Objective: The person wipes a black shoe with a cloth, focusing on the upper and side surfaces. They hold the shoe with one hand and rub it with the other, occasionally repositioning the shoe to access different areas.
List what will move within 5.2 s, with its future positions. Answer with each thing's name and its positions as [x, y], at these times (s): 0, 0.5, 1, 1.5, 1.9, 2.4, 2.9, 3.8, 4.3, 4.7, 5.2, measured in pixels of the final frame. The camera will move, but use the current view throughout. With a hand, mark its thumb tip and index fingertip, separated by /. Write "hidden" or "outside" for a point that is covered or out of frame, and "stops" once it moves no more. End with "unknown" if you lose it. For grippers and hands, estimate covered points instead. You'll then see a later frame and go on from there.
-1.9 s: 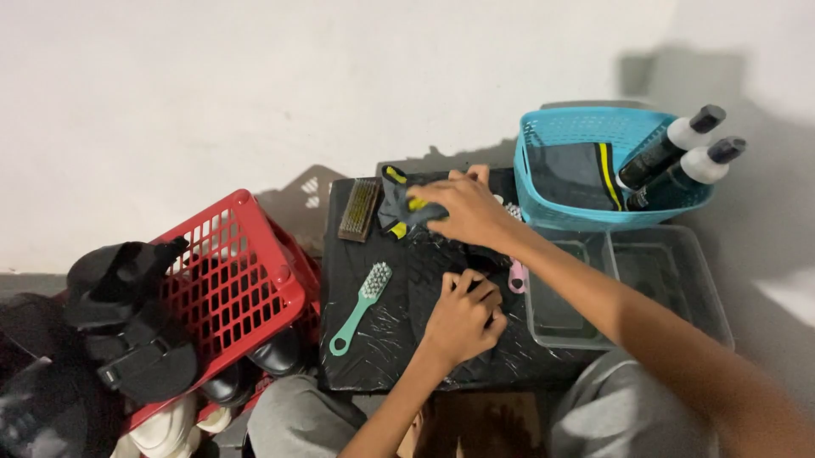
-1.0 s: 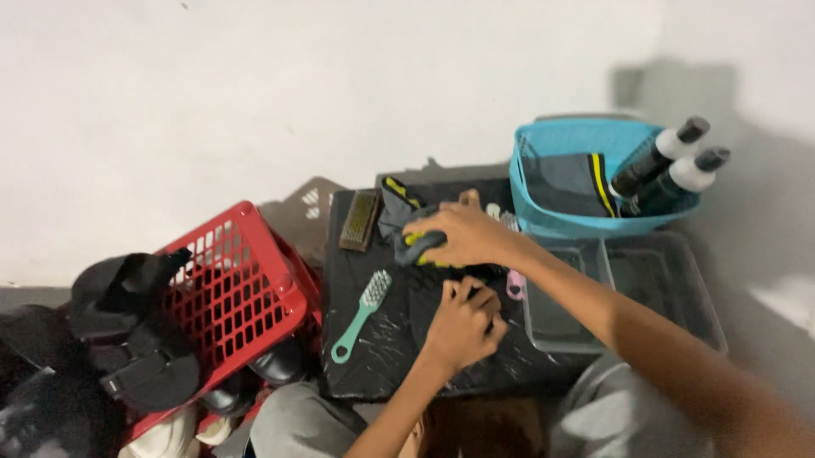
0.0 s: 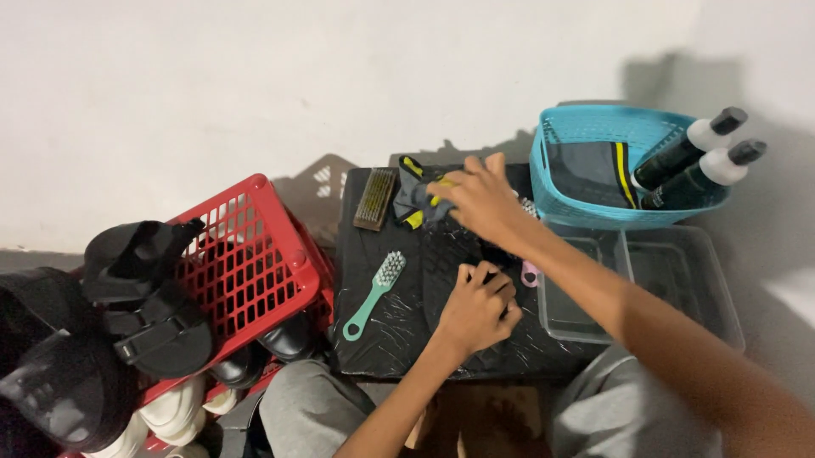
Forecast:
gray and yellow cloth: [436, 201] [441, 208] [436, 227] [446, 205] [443, 206] [436, 198] [441, 215] [442, 215] [438, 217] [441, 212] [447, 178]
right hand: [452, 212]/[431, 190] [460, 219]/[429, 203] [453, 225]/[428, 220] [469, 210]/[431, 187] [461, 206]/[436, 182] [432, 216]/[441, 206] [450, 220]/[438, 210] [435, 188]/[415, 173] [438, 227]/[429, 200] [424, 211]/[426, 184] [470, 183]/[447, 165]

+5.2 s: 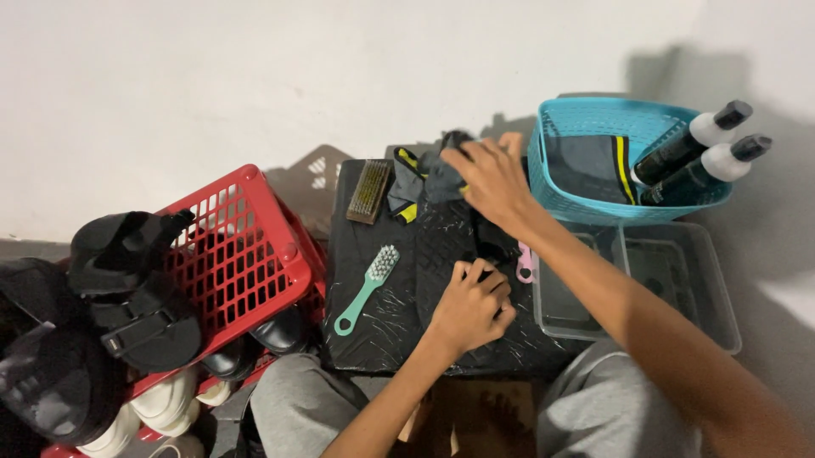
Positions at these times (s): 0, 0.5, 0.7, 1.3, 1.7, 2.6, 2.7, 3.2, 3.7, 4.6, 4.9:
gray and yellow cloth: [446, 172] [446, 206] [444, 214] [435, 183] [436, 174] [432, 178] [424, 183] [429, 178] [418, 196] [440, 174] [421, 195]
right hand: [470, 177]/[446, 158] [434, 225]/[434, 167] [444, 249]/[433, 184] [455, 197]/[441, 164] [458, 191]/[438, 148] [461, 178]/[437, 158] [451, 188]/[428, 168] [463, 180]/[436, 154] [421, 221]/[419, 183] [472, 160]/[450, 158] [443, 208]/[424, 181]

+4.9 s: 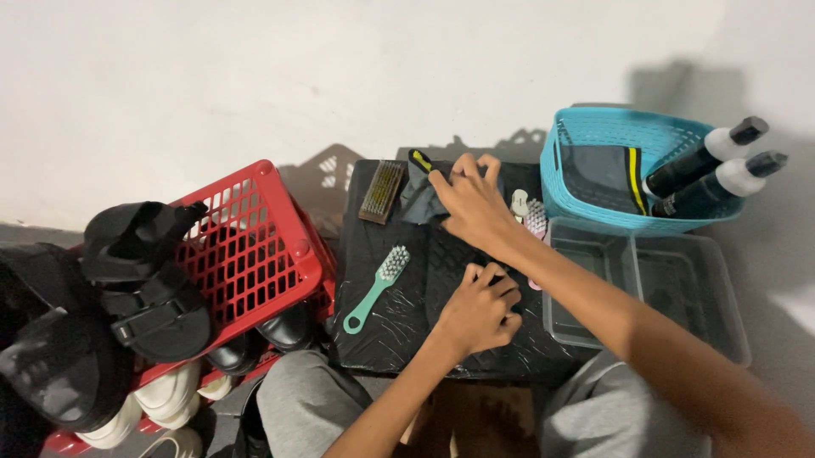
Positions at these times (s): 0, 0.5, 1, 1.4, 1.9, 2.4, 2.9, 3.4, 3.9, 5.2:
gray and yellow cloth: [430, 197] [436, 188] [443, 183] [445, 161] [442, 173] [435, 200] [441, 174] [453, 185] [451, 199] [450, 204]
right hand: [452, 211]/[434, 183] [462, 204]/[448, 176] [470, 197]/[454, 166] [433, 170]/[451, 135] [433, 189]/[458, 134] [442, 220]/[445, 191] [446, 190]/[449, 132] [446, 204]/[458, 170] [456, 217]/[460, 183] [474, 208]/[449, 180]

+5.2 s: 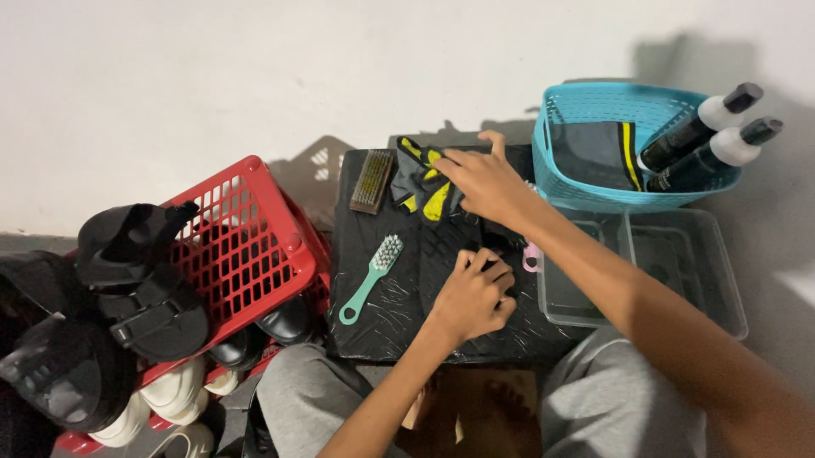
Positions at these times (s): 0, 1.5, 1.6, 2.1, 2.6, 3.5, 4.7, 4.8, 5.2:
gray and yellow cloth: [443, 191] [445, 204] [446, 202] [443, 193] [441, 193] [452, 170] [435, 201] [439, 196] [443, 199]
right hand: [468, 193]/[441, 166] [448, 229]/[436, 160] [454, 226]/[436, 167] [454, 181]/[437, 182] [450, 190]/[430, 181] [462, 189]/[443, 158] [433, 215]/[425, 187] [424, 196]/[428, 186] [438, 213]/[440, 184]

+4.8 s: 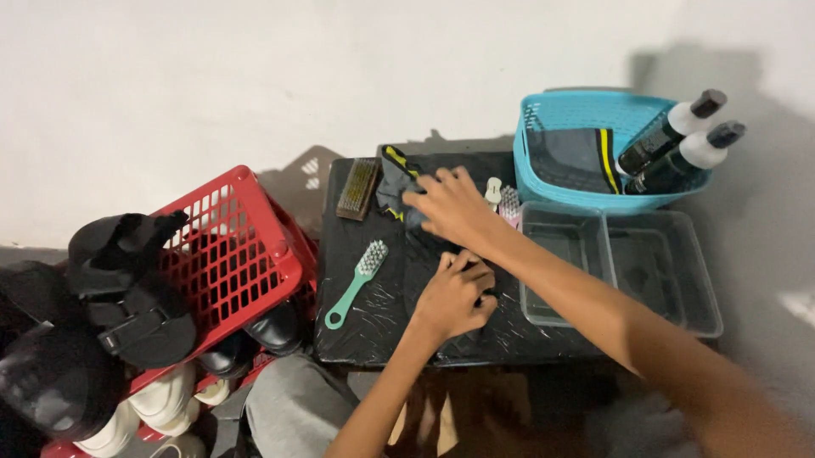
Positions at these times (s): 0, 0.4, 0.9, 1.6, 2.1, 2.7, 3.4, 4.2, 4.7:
gray and yellow cloth: [420, 211] [424, 213] [422, 224] [436, 215] [440, 204] [436, 232] [436, 235] [440, 192] [443, 211]
left hand: [484, 295]/[483, 295] [484, 297]/[487, 294] [486, 301]/[483, 300] [485, 301]/[484, 301] [488, 304]/[490, 297] [498, 309]/[493, 305] stops
right hand: [405, 211]/[410, 201] [419, 228]/[421, 199] [421, 244]/[414, 214] [445, 232]/[432, 207] [449, 218]/[433, 193] [449, 241]/[425, 224] [456, 245]/[436, 225] [445, 207]/[419, 184] [486, 231]/[420, 201]

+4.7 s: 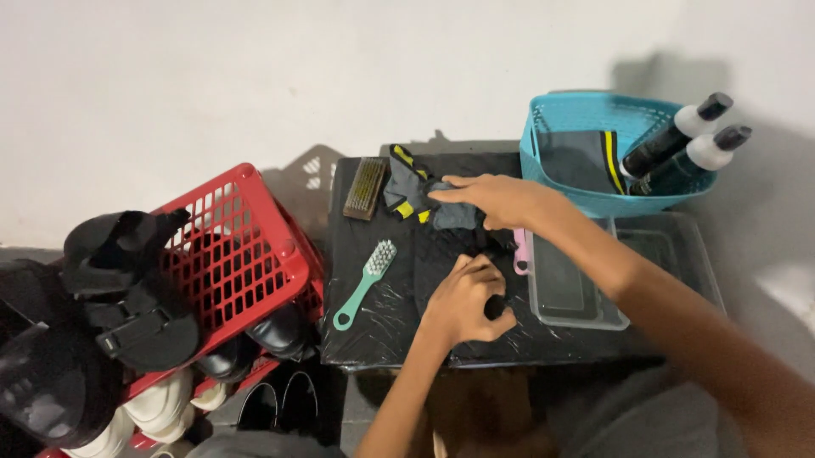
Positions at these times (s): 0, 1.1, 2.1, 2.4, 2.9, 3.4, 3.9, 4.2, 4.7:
gray and yellow cloth: [452, 207] [441, 197] [437, 222] [435, 204] [431, 205] [432, 194] [431, 176] [431, 219] [423, 230]
right hand: [495, 227]/[429, 198] [449, 217]/[422, 179] [459, 221]/[421, 214] [453, 215]/[430, 201] [450, 213]/[421, 199] [449, 200]/[415, 185] [452, 194]/[421, 166] [454, 223]/[413, 221] [435, 237]/[407, 231]

